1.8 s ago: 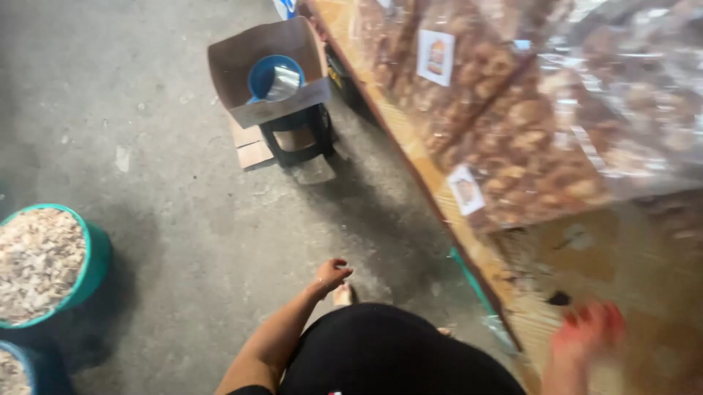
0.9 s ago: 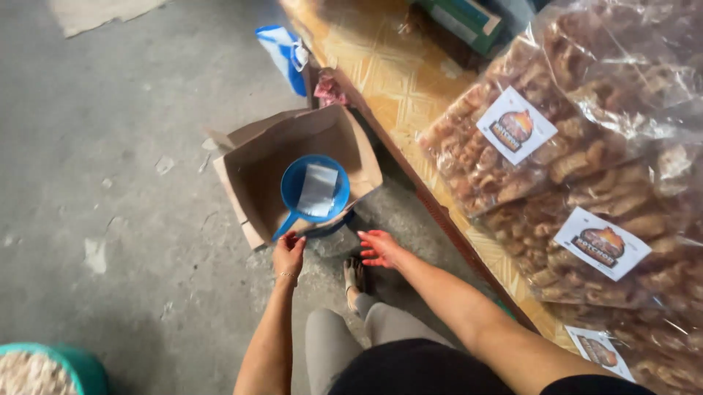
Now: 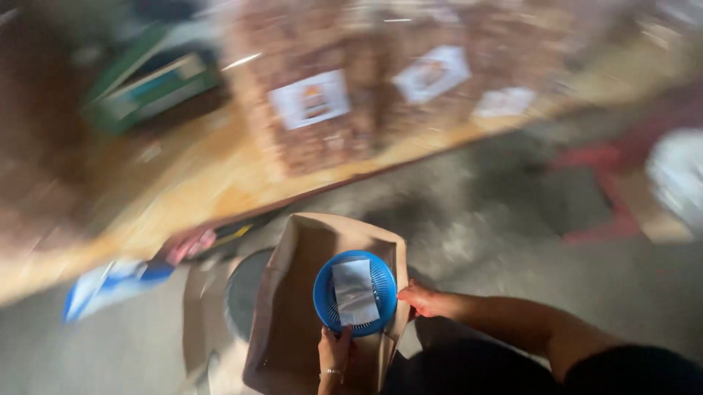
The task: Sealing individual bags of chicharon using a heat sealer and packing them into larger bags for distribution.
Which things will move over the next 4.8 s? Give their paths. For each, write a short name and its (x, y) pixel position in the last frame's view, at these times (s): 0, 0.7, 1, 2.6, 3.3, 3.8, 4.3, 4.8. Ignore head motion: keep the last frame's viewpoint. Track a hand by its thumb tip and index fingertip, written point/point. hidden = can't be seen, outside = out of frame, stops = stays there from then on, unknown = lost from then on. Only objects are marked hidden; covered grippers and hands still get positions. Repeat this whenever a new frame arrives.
open cardboard box: (326, 305) (625, 241) (701, 243) outside outside outside outside hidden
blue plastic strainer: (355, 293) (613, 275) (697, 275) outside outside outside hidden hidden
small stack of clear plastic sachets: (355, 292) (606, 275) (690, 274) outside outside outside hidden hidden
left hand: (348, 326)/(337, 328) (563, 285)/(552, 261) (628, 293)/(618, 269) outside (702, 161)/(700, 159) (664, 207)/(668, 193) (548, 363)/(521, 370) outside
right hand: (396, 298)/(394, 295) (638, 324)/(643, 319) (700, 324)/outside outside/(697, 234) (683, 213)/(679, 208) (698, 204)/(675, 204) (646, 207)/(640, 217) (501, 263)/(492, 254)

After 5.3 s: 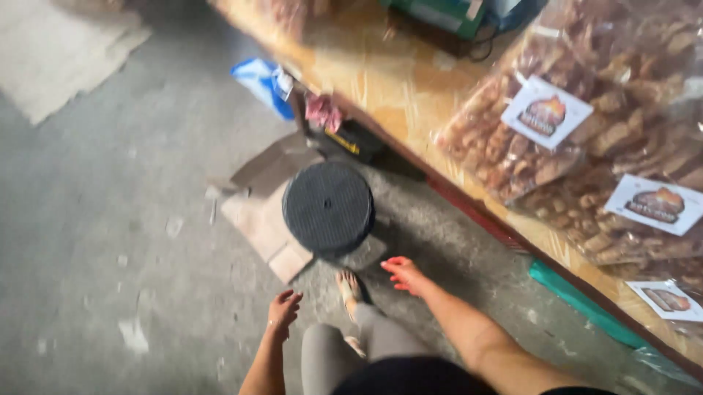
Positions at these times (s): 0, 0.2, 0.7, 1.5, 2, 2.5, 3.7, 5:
black plastic stool: (328, 208) (322, 201) (324, 198) (411, 268) (415, 283) (422, 264) stops
small clear packet with chicharon bits: hidden (384, 17) (384, 17) (384, 17) (384, 17) (384, 17) (368, 0) hidden
left hand: (301, 292)/(295, 290) (297, 219)/(285, 217) (304, 173)/(295, 169) (396, 247)/(389, 229) (368, 251)/(369, 244) (354, 75)/(354, 72) outside outside
right hand: (381, 262)/(386, 262) (353, 214)/(366, 214) (348, 198)/(357, 201) (434, 272)/(445, 289) (387, 273)/(399, 273) (392, 98)/(403, 86) outside (447, 37)/(467, 35)

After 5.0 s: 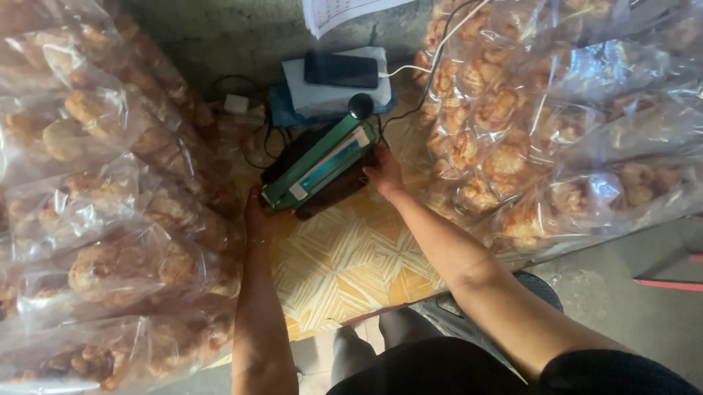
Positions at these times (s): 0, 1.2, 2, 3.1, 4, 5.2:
green heat sealer: (321, 165) (320, 172) (320, 172) (320, 172) hidden (309, 174)
black smartphone: (342, 70) (325, 76) (353, 72) (360, 84) hidden (342, 84)
pale blue pack of plastic bags: (333, 86) (333, 86) (317, 83) (306, 90) (300, 163) (373, 264)
left hand: (291, 203)/(267, 182) (252, 161)/(238, 137) (316, 75)/(281, 87) (302, 70)/(287, 80) (250, 215)/(254, 183) (287, 205)/(242, 215)
right hand: (362, 169)/(373, 148) (343, 105)/(334, 57) (350, 99)/(365, 62) (362, 104)/(369, 76) (425, 115)/(370, 109) (348, 174)/(364, 133)

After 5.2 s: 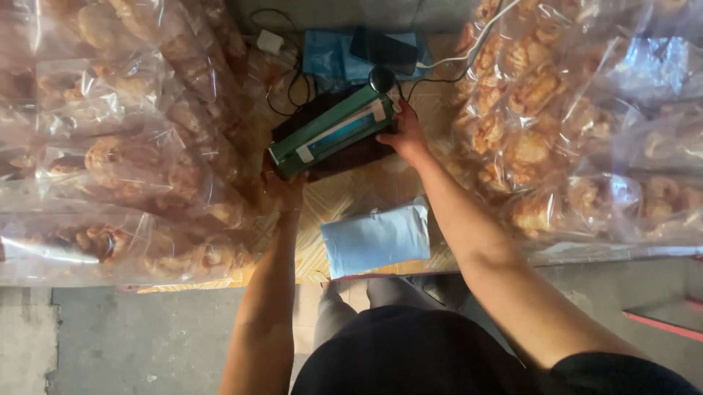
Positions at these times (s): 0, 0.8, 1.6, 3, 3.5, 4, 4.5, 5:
green heat sealer: (333, 132) (335, 119) (332, 136) (328, 148) (302, 155) stops
labeled clear bag of chicharon: (121, 247) (121, 247) (121, 247) (121, 247) (121, 247) (121, 247) (124, 256) (111, 259)
left hand: (306, 157)/(260, 156) (299, 152)/(264, 158) (309, 174)/(268, 155) (294, 174)/(265, 172) (297, 195)/(269, 196) (57, 320)/outside (60, 290)/(37, 258) outside
right hand: (372, 140)/(398, 102) (379, 137)/(405, 106) (366, 140)/(383, 112) (394, 151)/(398, 135) (399, 138)/(407, 126) (198, 237)/(186, 191) (66, 214)/(16, 209) (44, 274)/(58, 280)

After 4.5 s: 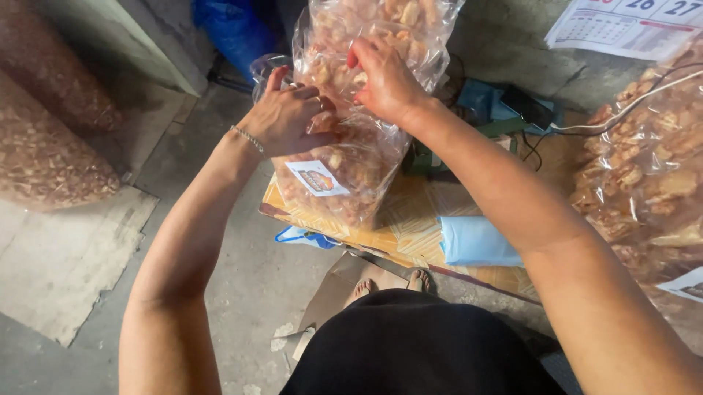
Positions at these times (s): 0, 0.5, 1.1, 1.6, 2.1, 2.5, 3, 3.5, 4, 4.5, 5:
labeled clear bag of chicharon: (330, 159) (329, 154) (394, 165) (507, 205) (559, 252) (590, 263) (513, 237) (496, 243) (486, 233) (489, 235) (487, 227)
left hand: (338, 138)/(331, 115) (320, 125)/(316, 127) (456, 144)/(453, 75) (588, 204)/(574, 173) (653, 248)/(621, 234) (560, 220)/(560, 212) (492, 164)/(484, 160) (472, 138)/(457, 150) (449, 150)/(439, 152) (453, 141)/(446, 143) (469, 126)/(459, 134)
right hand: (358, 97)/(352, 77) (337, 123)/(344, 130) (477, 119)/(479, 130) (647, 205)/(663, 200) (666, 270)/(685, 241) outside (585, 162)/(593, 156) (527, 149)/(534, 149) (503, 145)/(512, 150) (510, 143)/(517, 140) (505, 137)/(513, 131)

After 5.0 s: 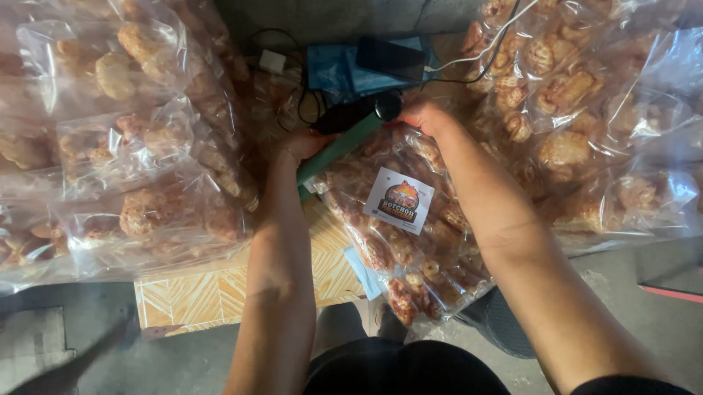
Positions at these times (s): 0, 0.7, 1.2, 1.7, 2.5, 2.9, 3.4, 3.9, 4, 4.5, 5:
pale blue pack of plastic bags: (364, 272) (364, 272) (364, 272) (364, 272) (357, 261) (349, 260) (343, 275) stops
labeled clear bag of chicharon: (406, 219) (412, 217) (415, 224) (410, 225) (408, 225) (405, 225) (403, 227) (402, 229) (397, 230) (393, 227) (392, 225)
left hand: (334, 139)/(330, 145) (314, 131)/(304, 133) (300, 196)/(298, 168) (288, 198)/(282, 165) (372, 290)/(345, 232) (370, 286)/(354, 279) (335, 193)/(333, 186) (320, 153)/(308, 143) (325, 131)/(318, 123) (325, 143)/(319, 141) (302, 152)/(288, 148)
right hand: (383, 122)/(389, 108) (387, 125)/(392, 113) (389, 128)/(389, 114) (380, 131)/(381, 115) (380, 131)/(381, 116) (379, 131)/(384, 118) (377, 132)/(378, 116) (374, 130)/(378, 114) (372, 110)/(379, 111) (369, 109)/(377, 111) (368, 120)/(373, 114)

